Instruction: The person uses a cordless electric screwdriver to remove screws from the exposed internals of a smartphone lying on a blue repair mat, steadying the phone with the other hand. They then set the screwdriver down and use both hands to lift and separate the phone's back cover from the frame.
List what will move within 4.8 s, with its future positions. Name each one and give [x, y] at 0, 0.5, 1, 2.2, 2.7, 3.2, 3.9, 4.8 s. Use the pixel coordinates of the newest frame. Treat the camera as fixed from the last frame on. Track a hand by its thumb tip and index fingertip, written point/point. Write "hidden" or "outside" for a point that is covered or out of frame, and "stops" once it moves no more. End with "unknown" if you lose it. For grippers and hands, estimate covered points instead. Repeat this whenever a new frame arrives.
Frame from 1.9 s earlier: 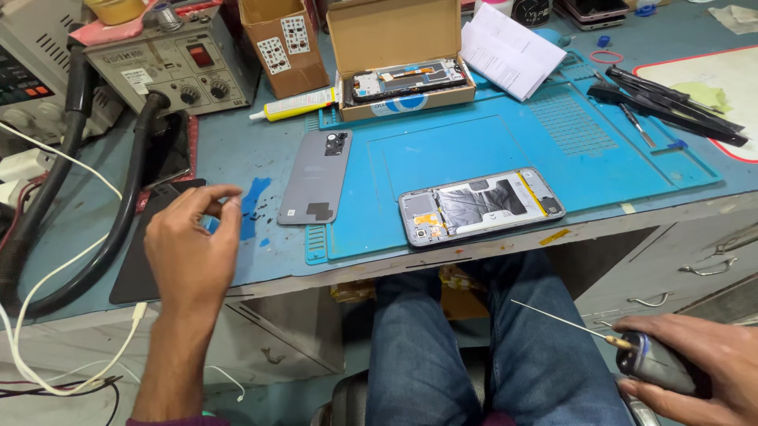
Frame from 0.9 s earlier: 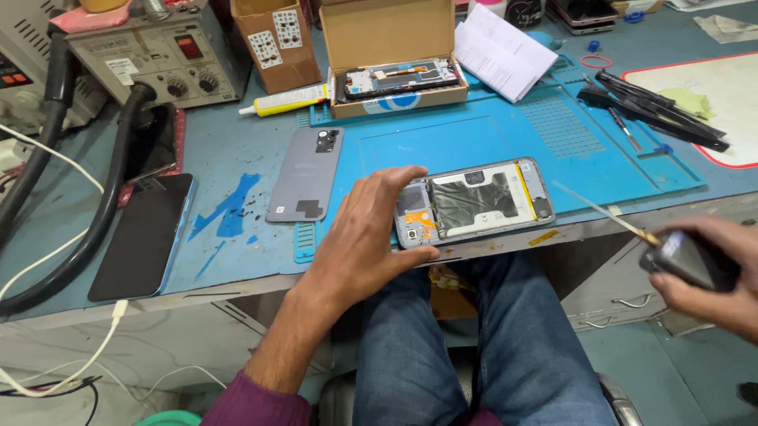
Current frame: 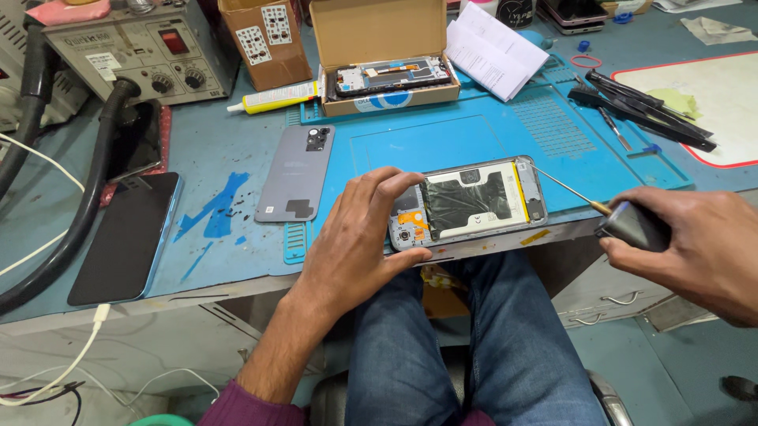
black cordless electric screwdriver with long thin bit: [631, 226] [649, 260] [639, 242] [597, 228] [573, 231] [545, 238] [542, 243] [554, 246]
opened smartphone with exposed internals: [467, 202] [459, 201] [454, 199] [455, 196] [455, 197] [453, 198] stops
left hand: [428, 263]/[413, 175] [418, 255]/[399, 174] [410, 249]/[393, 177] [414, 245]/[399, 179] [413, 249]/[398, 183] [408, 252]/[390, 184] [394, 259]/[373, 189] [396, 259]/[377, 188]
right hand: [606, 248]/[618, 213] [633, 283]/[616, 243] [627, 266]/[610, 226] [590, 245]/[570, 209] [572, 250]/[550, 212] [546, 261]/[523, 214] [540, 265]/[516, 220] [551, 269]/[526, 221]

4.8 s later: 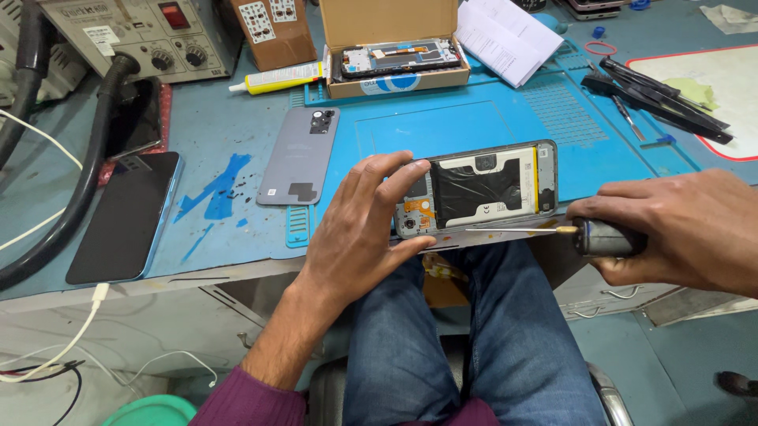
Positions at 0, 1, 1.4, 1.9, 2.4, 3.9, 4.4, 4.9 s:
black cordless electric screwdriver with long thin bit: [608, 238] [620, 233] [613, 232] [608, 233] [599, 231] [644, 223] stops
left hand: [431, 248]/[420, 164] [438, 243]/[429, 160] [439, 242]/[430, 162] [441, 243]/[432, 165] [434, 238]/[428, 164] [449, 233]/[443, 163] [446, 234]/[440, 163] [441, 235]/[437, 166]
right hand: [605, 264]/[573, 210] [616, 254]/[588, 206] [610, 253]/[582, 204] [608, 255]/[581, 206] [599, 254]/[571, 205] [630, 243]/[610, 202] stops

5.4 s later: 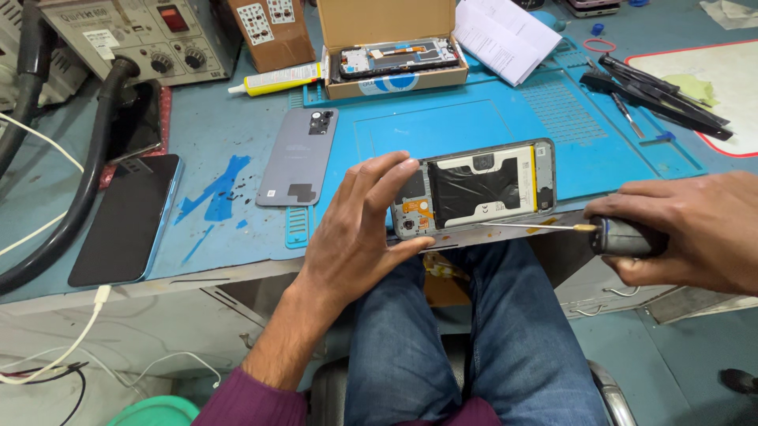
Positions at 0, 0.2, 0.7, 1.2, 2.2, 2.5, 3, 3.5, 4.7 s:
black cordless electric screwdriver with long thin bit: [623, 237] [628, 242] [619, 235] [606, 253] [678, 177] [643, 177] [589, 174] [540, 173] [528, 171]
opened smartphone with exposed internals: [474, 188] [471, 190] [470, 203] [463, 212] [465, 203] stops
left hand: [429, 249]/[407, 162] [430, 252]/[399, 154] [428, 256]/[399, 141] [417, 271]/[399, 190] [404, 273]/[358, 147] [401, 270]/[355, 148] [388, 274]/[338, 146] [368, 287]/[309, 145] [351, 295]/[266, 123]
right hand: [613, 260]/[588, 208] [613, 266]/[592, 209] [606, 267]/[580, 208] [598, 289]/[569, 224] [666, 212]/[647, 162] [638, 212]/[617, 160] [585, 211]/[568, 163] [533, 223]/[525, 156] [521, 221]/[510, 156]

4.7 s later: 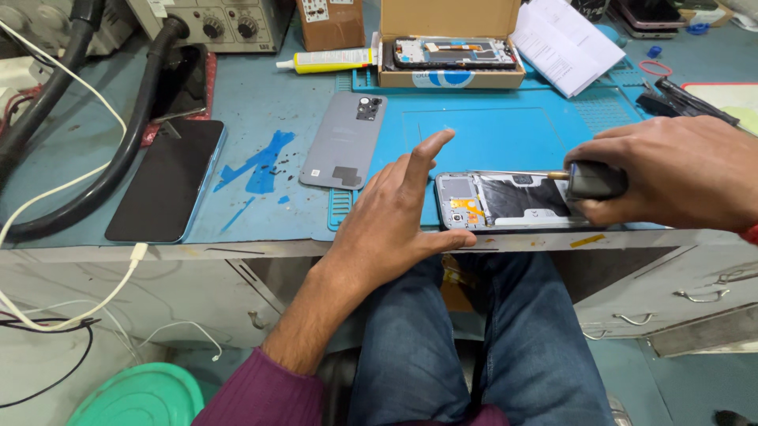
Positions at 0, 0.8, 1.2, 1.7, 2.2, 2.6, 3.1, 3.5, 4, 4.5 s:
black cordless electric screwdriver with long thin bit: [593, 180] [595, 186] [590, 189] [581, 189] [588, 192] [591, 192] [626, 191] [676, 268] [604, 342] [600, 350]
left hand: [475, 247]/[447, 130] [475, 244]/[447, 131] [478, 242]/[450, 132] [482, 244]/[455, 132] [487, 249]/[459, 130] [490, 249]/[460, 134] [494, 247]/[463, 149] [481, 188]/[464, 178] [505, 177]/[483, 174] [571, 186]/[535, 181]
right hand: [586, 214]/[579, 168] [589, 219]/[580, 172] [585, 219]/[575, 174] [576, 222]/[567, 173] [586, 229]/[576, 173] [587, 226]/[576, 175] [612, 218]/[603, 174] [655, 291]/[647, 244] [589, 362]/[579, 318] [590, 372]/[575, 323]

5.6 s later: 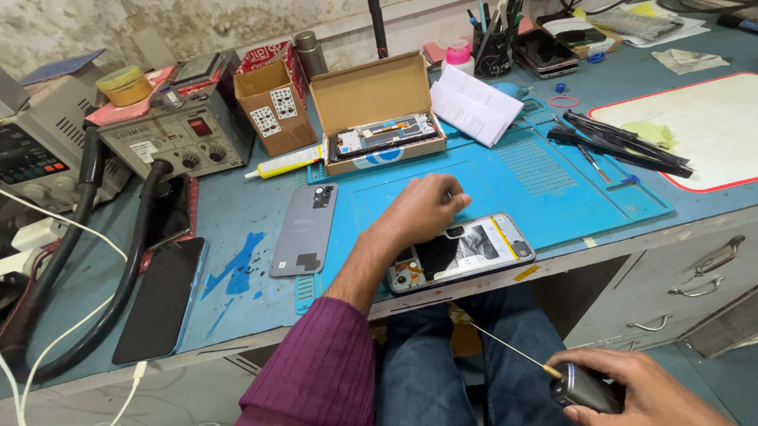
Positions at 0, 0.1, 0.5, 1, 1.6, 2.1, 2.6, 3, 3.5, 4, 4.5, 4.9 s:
black cordless electric screwdriver with long thin bit: [585, 388] [585, 389] [586, 399] outside outside outside outside outside outside outside [569, 425] outside
left hand: [468, 200]/[457, 203] [464, 191]/[455, 201] [469, 236]/[471, 216] outside outside outside/[430, 415] outside [461, 420]/[460, 417] [456, 413]/[455, 405] [452, 388]/[454, 389] [459, 367]/[461, 361] [439, 351]/[448, 349]
right hand: [576, 414]/[555, 364] [574, 415]/[556, 364] outside/[554, 375] outside outside outside outside outside outside/[556, 416] outside/[554, 407] outside/[533, 393] outside/[517, 411]

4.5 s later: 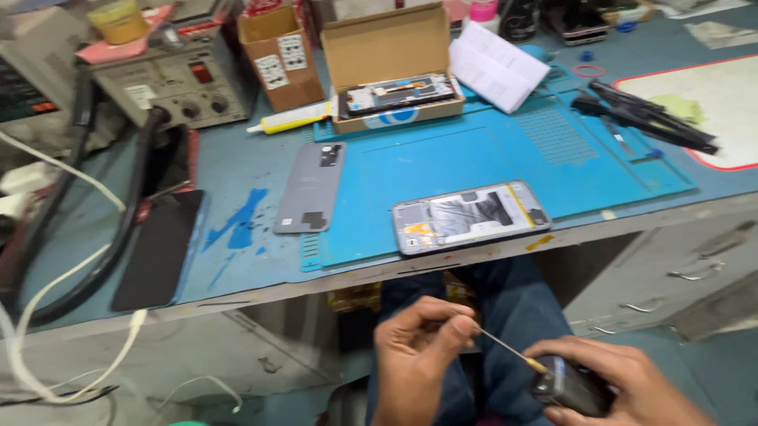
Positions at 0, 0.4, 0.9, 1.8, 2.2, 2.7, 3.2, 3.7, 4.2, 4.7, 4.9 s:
black cordless electric screwdriver with long thin bit: [568, 386] [558, 394] outside outside outside outside outside [584, 368] [583, 278] stops
opened smartphone with exposed internals: [469, 218] [469, 218] [469, 218] [469, 218] [469, 218] [469, 218] [469, 218] [469, 218] [488, 217] stops
left hand: [467, 322]/[469, 317] [450, 303]/[458, 302] [435, 298]/[446, 306] [451, 315]/[474, 313] [417, 300]/[440, 298] [455, 322]/[457, 315] [340, 254]/[351, 262] [425, 288]/[407, 198] [423, 275]/[400, 216] [424, 275]/[400, 226] [425, 275]/[399, 230]
right hand: [549, 415]/[534, 354] [550, 421]/[518, 370] [559, 387]/[507, 423] [543, 413]/[500, 405] outside/[497, 413] outside/[500, 400] [550, 425]/[520, 401] [567, 386]/[559, 345] [570, 306]/[554, 252] stops

